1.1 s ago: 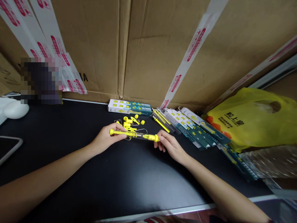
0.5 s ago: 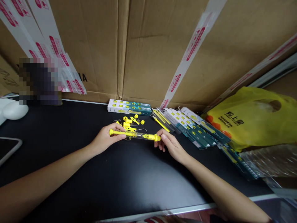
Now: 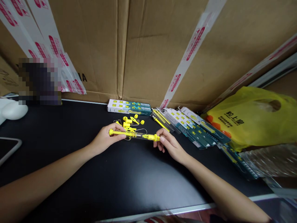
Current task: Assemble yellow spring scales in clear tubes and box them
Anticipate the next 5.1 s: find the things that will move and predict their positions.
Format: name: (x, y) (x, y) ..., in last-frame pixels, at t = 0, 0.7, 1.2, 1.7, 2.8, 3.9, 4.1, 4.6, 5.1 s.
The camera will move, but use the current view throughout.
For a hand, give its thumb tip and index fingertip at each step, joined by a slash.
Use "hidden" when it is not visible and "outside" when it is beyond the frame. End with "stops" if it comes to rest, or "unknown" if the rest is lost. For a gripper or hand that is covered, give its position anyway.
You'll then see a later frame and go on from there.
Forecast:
right hand: (159, 137)/(157, 141) (158, 137)/(157, 143) (159, 137)/(157, 143) (159, 137)/(158, 142) (156, 142)/(156, 136) (156, 144)/(159, 142) (156, 144)/(159, 141) (158, 142)/(160, 142) (158, 136)/(159, 142)

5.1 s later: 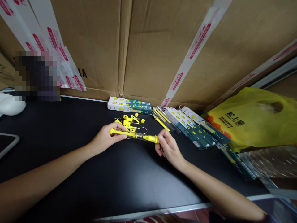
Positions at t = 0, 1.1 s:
right hand: (159, 135)/(160, 141) (158, 142)/(159, 138)

